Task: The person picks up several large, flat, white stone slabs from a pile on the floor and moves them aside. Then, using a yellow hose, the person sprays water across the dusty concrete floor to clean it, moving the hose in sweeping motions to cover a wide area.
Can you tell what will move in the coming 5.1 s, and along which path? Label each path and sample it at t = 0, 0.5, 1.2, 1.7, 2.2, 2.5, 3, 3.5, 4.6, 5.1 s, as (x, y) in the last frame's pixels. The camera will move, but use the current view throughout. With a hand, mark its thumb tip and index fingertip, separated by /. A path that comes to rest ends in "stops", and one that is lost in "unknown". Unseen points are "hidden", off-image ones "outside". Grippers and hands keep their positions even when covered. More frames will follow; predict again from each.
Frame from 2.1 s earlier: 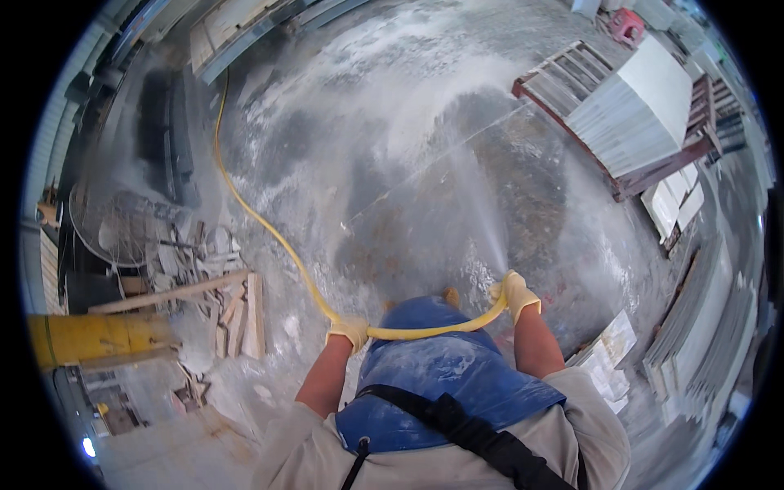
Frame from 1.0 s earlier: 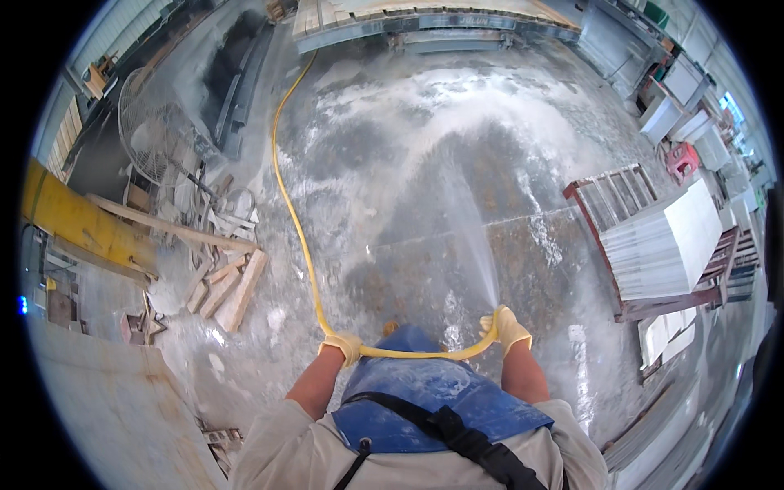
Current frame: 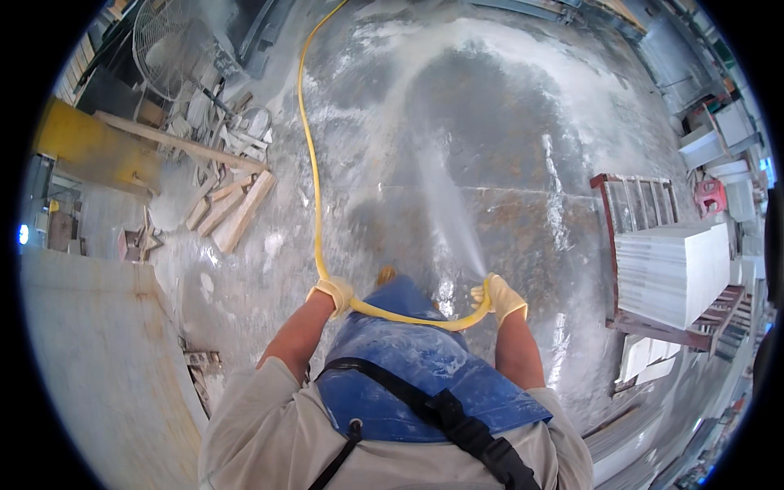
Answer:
yellow water hose: (423, 322) (406, 354) (359, 327) (350, 303) (373, 252) (374, 236) (365, 183) (366, 155) (373, 107) (370, 106)
left hand: (344, 304)/(343, 301) (327, 319)/(326, 318) (287, 312)/(289, 311) (282, 302)/(284, 302) (297, 270)/(298, 270) (300, 255)/(301, 256) (297, 206)/(298, 208) (301, 185)/(302, 189) (312, 142)/(311, 147) (312, 145)/(311, 150)
right hand: (487, 276)/(476, 289) (460, 305)/(450, 317) (418, 268)/(405, 282) (408, 236)/(397, 251) (428, 190)/(415, 204) (430, 174)/(417, 187) (431, 136)/(416, 146) (422, 108)/(408, 117) (420, 67)/(408, 75) (417, 64)/(405, 71)

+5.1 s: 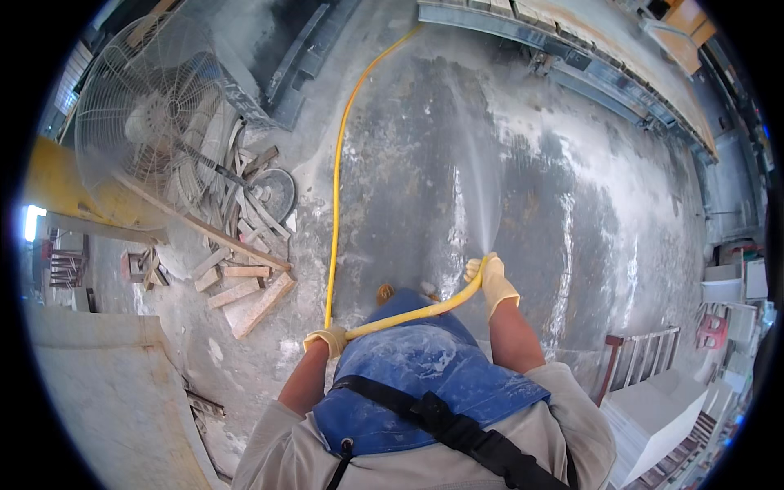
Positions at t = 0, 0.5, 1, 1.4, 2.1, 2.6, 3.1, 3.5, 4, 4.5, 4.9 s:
right hand: (491, 254)/(473, 262) (493, 254)/(473, 260) (493, 254)/(474, 261) (494, 253)/(475, 259) (492, 247)/(473, 255) (493, 247)/(475, 255) (487, 240)/(468, 250) (482, 236)/(463, 246) (479, 231)/(460, 243) stops

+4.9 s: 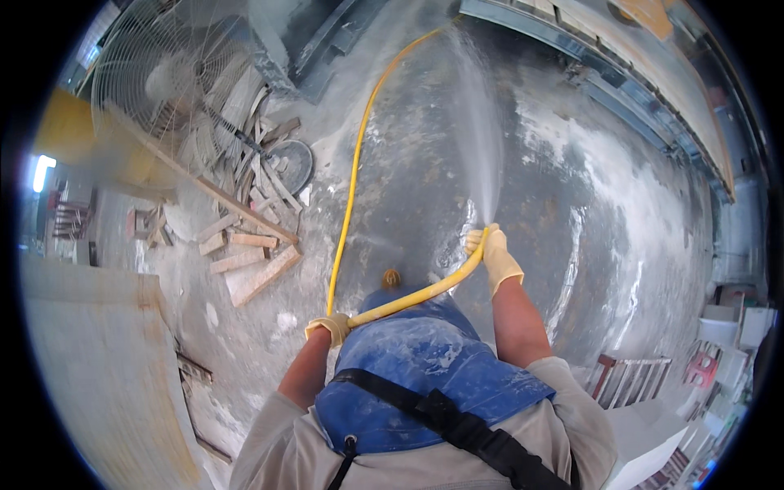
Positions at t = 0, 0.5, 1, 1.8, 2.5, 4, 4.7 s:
yellow water hose: (424, 294) (421, 317) (432, 316) (435, 315) (435, 314) (472, 309) (499, 329)
left hand: (349, 332)/(347, 332) (347, 331)/(344, 328) (355, 326)/(350, 323) (356, 323)/(353, 321) (354, 310)/(351, 307) (392, 270)/(386, 267) (479, 275)/(474, 271)
right hand: (489, 225)/(472, 233) (502, 286)/(483, 288) (511, 284)/(493, 285) (512, 286)/(493, 285) (521, 297)/(502, 294) (548, 314)/(535, 311) (525, 372)/(518, 360)

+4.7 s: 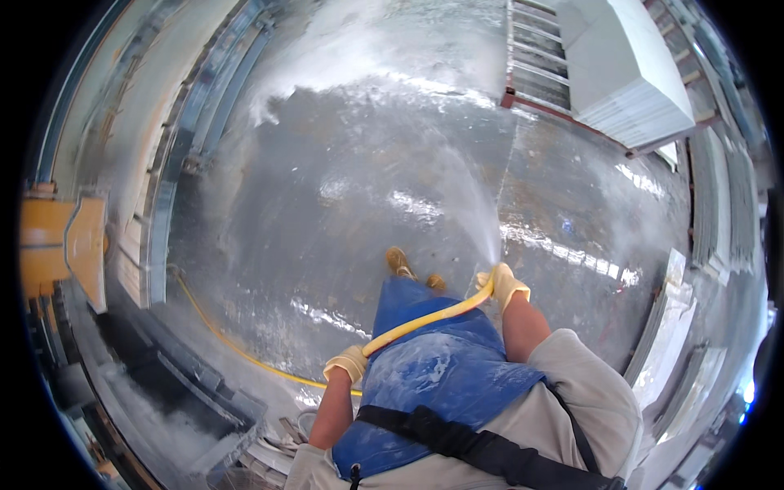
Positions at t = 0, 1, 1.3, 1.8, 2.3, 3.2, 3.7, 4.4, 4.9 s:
yellow water hose: (431, 318) (567, 246) (608, 210) (618, 168) (607, 106) (593, 105) (587, 109) (552, 95) (535, 87)
left hand: (366, 357)/(366, 356) (512, 202)/(501, 202) (561, 170)/(549, 172) (578, 131)/(569, 135) (570, 70)/(562, 73) (563, 112)/(562, 118) (561, 119)/(558, 123) (532, 118)/(530, 125) (521, 120)/(518, 125)
right hand: (495, 264)/(480, 273) (623, 228)/(612, 235) (645, 189)/(637, 197) (642, 152)/(636, 160) (623, 103)/(620, 110) (590, 75)/(589, 84) (578, 76)/(579, 86) (532, 56)/(538, 69) (507, 46)/(514, 58)

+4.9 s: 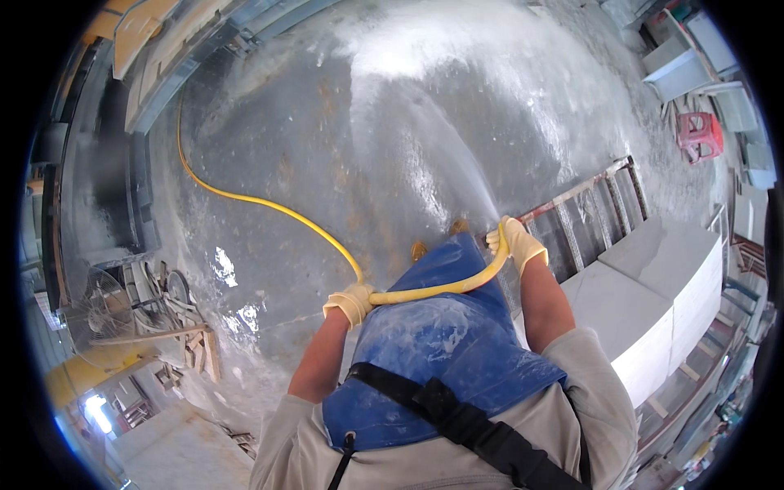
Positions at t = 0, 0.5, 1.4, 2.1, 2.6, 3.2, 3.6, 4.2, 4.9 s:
yellow water hose: (448, 288) (460, 252) (450, 220) (442, 235) (437, 231) (443, 227) (442, 225) stops
left hand: (377, 302)/(376, 300) (388, 275)/(385, 275) (379, 251)/(377, 250) (370, 231)/(369, 231) unknown
right hand: (503, 218)/(491, 235) (504, 183)/(494, 199) (500, 159)/(489, 174) (519, 208)/(501, 216) (514, 174)/(495, 188) (507, 159)/(490, 177) (499, 149)/(484, 168) (487, 135)/(474, 156) (474, 137)/(465, 158)

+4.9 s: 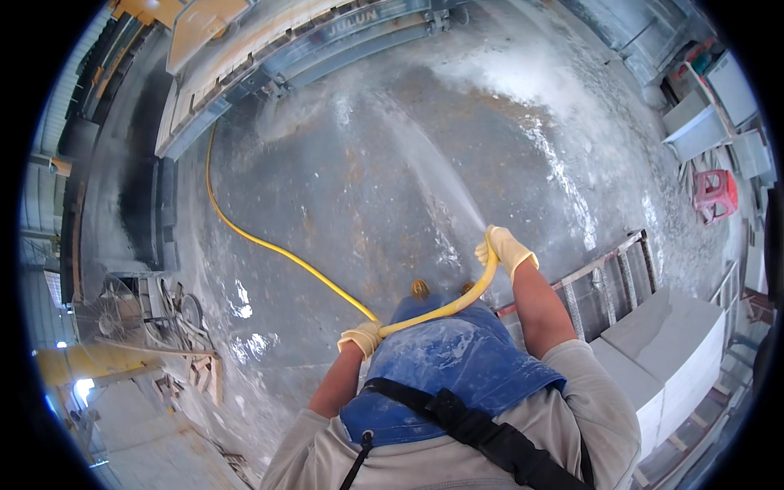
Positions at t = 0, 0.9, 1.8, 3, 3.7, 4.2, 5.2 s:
yellow water hose: (446, 310) (442, 308) (446, 308) (510, 331) (551, 288) (616, 292) (673, 271)
left hand: (388, 338)/(386, 335) (386, 343)/(383, 340) (383, 338)/(384, 336) (473, 295)/(472, 294) (531, 234)/(534, 237) (615, 241)/(609, 243) (661, 222)/(655, 226)
right hand: (489, 228)/(478, 248) (474, 218)/(465, 240) (492, 236)/(479, 253) (567, 341)/(553, 338) (600, 319)/(588, 314) (645, 328)/(640, 324) (695, 299)/(690, 297)

